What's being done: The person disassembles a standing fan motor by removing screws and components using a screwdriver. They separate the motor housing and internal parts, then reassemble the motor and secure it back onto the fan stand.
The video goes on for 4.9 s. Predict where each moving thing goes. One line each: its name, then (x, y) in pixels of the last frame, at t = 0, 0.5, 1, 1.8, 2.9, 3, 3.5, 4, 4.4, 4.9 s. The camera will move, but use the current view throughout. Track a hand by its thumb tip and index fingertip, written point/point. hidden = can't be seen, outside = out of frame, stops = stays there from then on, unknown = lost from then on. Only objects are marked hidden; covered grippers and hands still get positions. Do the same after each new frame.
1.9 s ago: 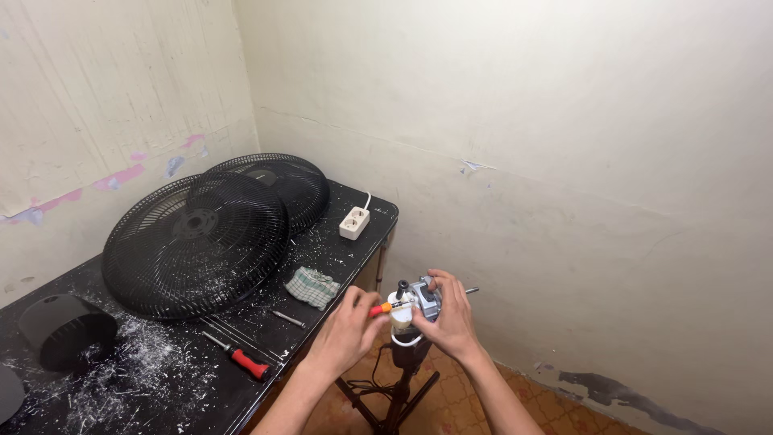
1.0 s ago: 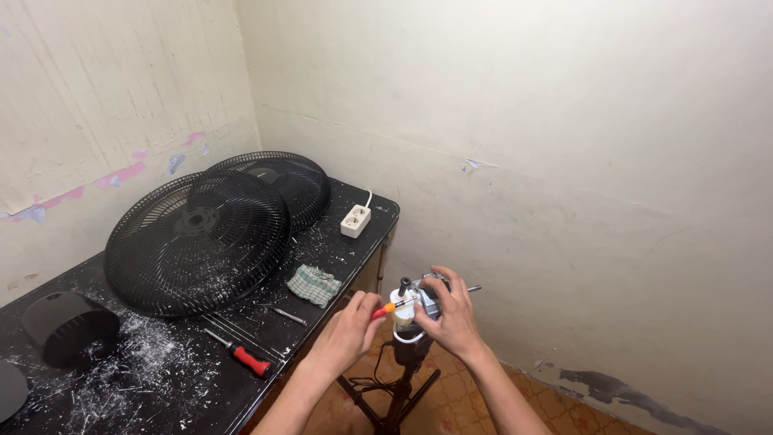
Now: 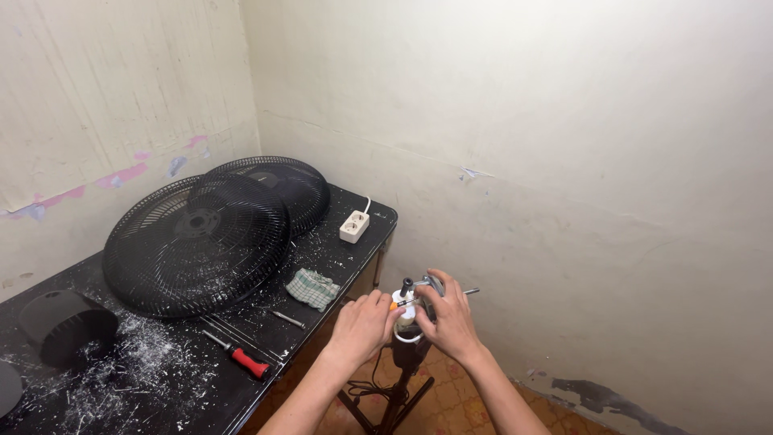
small orange-handled screwdriver: (395, 307) (396, 308) (393, 310) (372, 317) (309, 320) (291, 324) (275, 339) (273, 342) (273, 343) (266, 341)
silver fan motor with white gearbox on stand: (418, 303) (417, 302) (413, 302) (406, 307) (401, 306) (401, 304) (396, 302) (396, 302) (397, 302) (403, 299)
left hand: (401, 311)/(385, 309) (401, 310)/(388, 304) (400, 317)/(392, 304) (385, 317)/(378, 311) (302, 312)/(303, 309) (285, 312)/(281, 308) (266, 326)/(267, 324) (265, 329)/(260, 329) (270, 309)/(265, 314) (331, 278)/(372, 268)
right hand: (416, 309)/(417, 290) (415, 307)/(416, 291) (419, 306)/(411, 291) (400, 305)/(405, 293) (399, 298)/(396, 287) (398, 297)/(397, 288) (396, 300)/(393, 291) (396, 299)/(394, 291) (401, 301)/(395, 287) (404, 310)/(398, 299)

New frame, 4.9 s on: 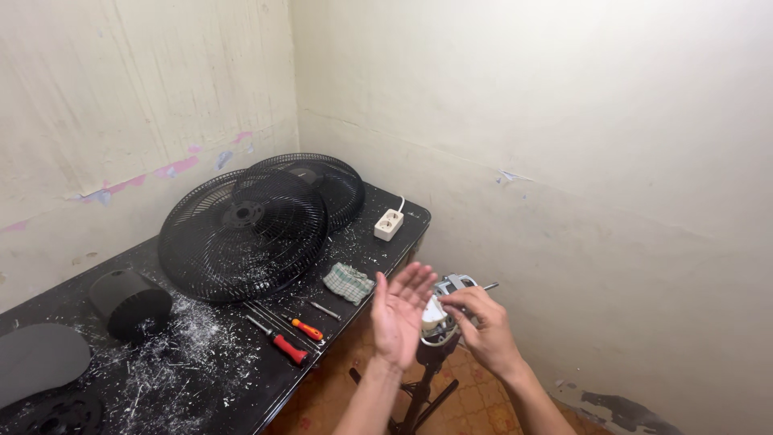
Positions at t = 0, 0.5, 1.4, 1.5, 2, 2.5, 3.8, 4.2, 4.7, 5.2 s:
small silver screw: hidden hidden (463, 339) (462, 344) (423, 363) hidden outside outside outside outside
left hand: (378, 274)/(417, 266) (401, 291)/(451, 266) (414, 303)/(468, 276) (413, 308)/(469, 281) (379, 323)/(428, 298) (291, 346)/(338, 314) outside outside outside outside
right hand: (449, 310)/(443, 299) (449, 332)/(442, 310) (471, 393)/(479, 363) (469, 402)/(477, 369) (440, 378)/(445, 363) (341, 392)/(339, 380) outside outside outside outside

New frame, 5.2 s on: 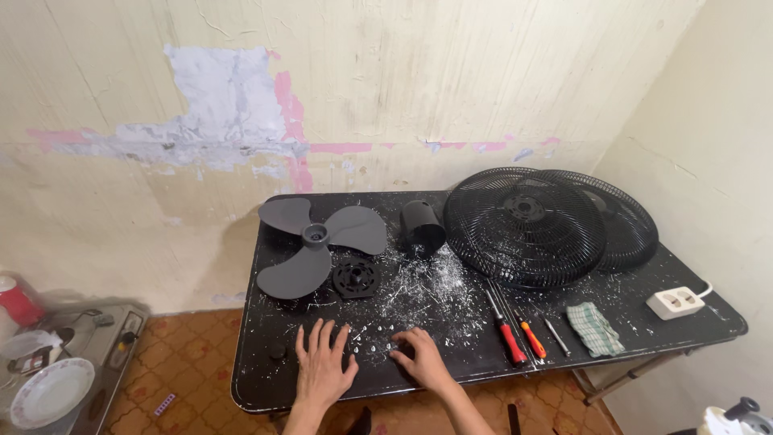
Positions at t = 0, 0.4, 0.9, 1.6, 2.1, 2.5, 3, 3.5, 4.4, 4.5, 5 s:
silver fan motor with white gearbox on stand: (751, 425) (751, 425) (751, 425) (751, 425) (751, 425) (751, 425) outside outside outside outside outside
left hand: (352, 357)/(344, 323) (352, 351)/(348, 325) (505, 384)/(509, 379) outside outside outside outside/(710, 391) outside/(737, 416) outside outside outside/(698, 432)
right hand: (392, 354)/(395, 339) (469, 383)/(466, 370) outside outside outside outside outside outside outside outside outside

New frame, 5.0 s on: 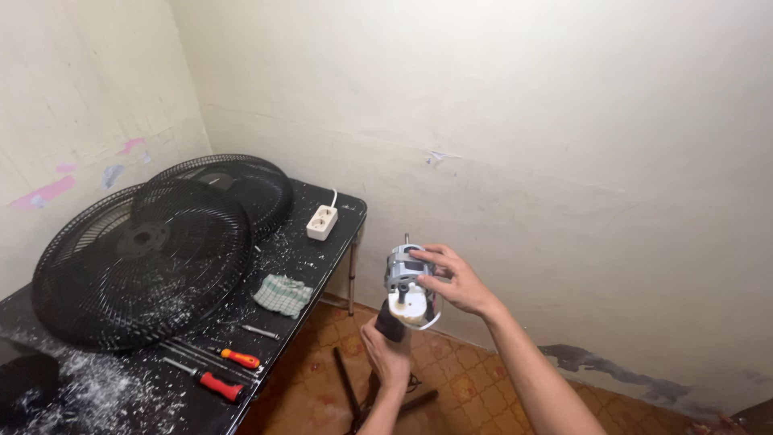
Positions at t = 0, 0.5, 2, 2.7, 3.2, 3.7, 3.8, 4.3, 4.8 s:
silver fan motor with white gearbox on stand: (408, 279) (403, 289) (415, 301) (408, 300) (405, 303) (398, 300) (397, 301) (400, 302) (398, 309)
left hand: (408, 326)/(380, 317) (414, 336)/(375, 320) (422, 347)/(393, 273) (409, 344)/(383, 273) (414, 344)/(384, 275) (278, 342)/(273, 338) (250, 352)/(247, 352) (246, 349)/(230, 355) (241, 349)/(226, 342)
right hand: (419, 280)/(411, 255) (412, 290)/(405, 263) (426, 344)/(427, 265) (408, 340)/(423, 273) (410, 338)/(421, 273) (406, 337)/(417, 271) (406, 336)/(417, 271) (410, 340)/(419, 274) (411, 350)/(417, 279)

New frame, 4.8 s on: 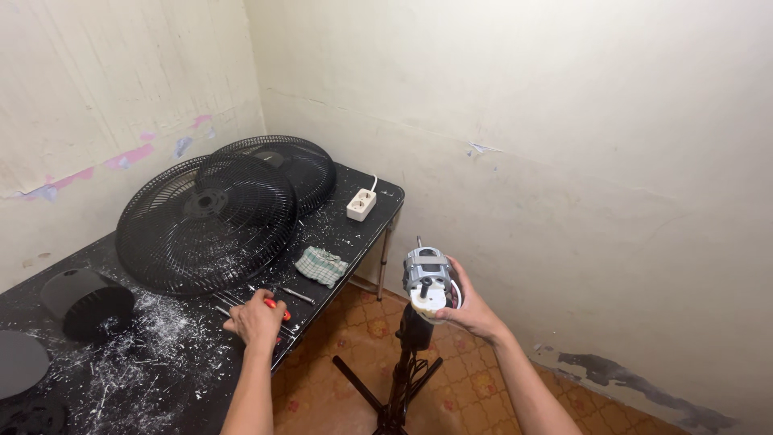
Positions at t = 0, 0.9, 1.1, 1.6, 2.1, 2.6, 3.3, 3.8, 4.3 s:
small orange-handled screwdriver: (275, 307) (394, 313) (431, 333) (478, 341) (455, 359) (445, 336) (445, 333) (443, 335) (436, 335)
left hand: (283, 305)/(271, 298) (394, 317)/(389, 290) (429, 337)/(424, 308) (439, 342)/(407, 290) (440, 321)/(401, 260) (446, 306)/(401, 277) (434, 306)/(406, 284) stops
right hand: (436, 317)/(446, 257) (466, 310)/(482, 276) (466, 332)/(462, 317) (475, 353)/(469, 334) (454, 368)/(452, 356) (442, 345)/(443, 337) (443, 344)/(445, 333) (444, 342)/(439, 334) (436, 342)/(430, 335)

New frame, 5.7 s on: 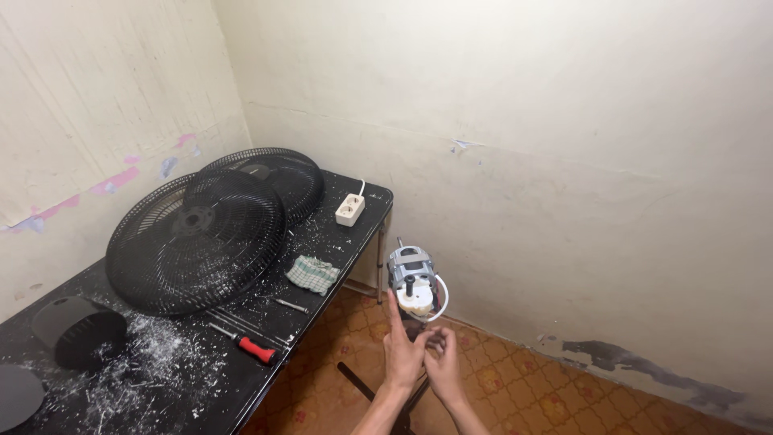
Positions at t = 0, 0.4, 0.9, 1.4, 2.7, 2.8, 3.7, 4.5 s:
left hand: (427, 332)/(387, 290) (427, 333)/(385, 289) (434, 342)/(415, 333) (426, 341)/(423, 337) (431, 338)/(423, 332) (431, 339)/(423, 332) (425, 325)/(417, 314) (428, 338)/(408, 315)
right hand: (422, 348)/(433, 332) (423, 359)/(417, 344) (432, 354)/(428, 349) (427, 356)/(428, 345) (428, 352)/(424, 347) (429, 355)/(424, 343) (423, 354)/(428, 342) (428, 347)/(431, 341)

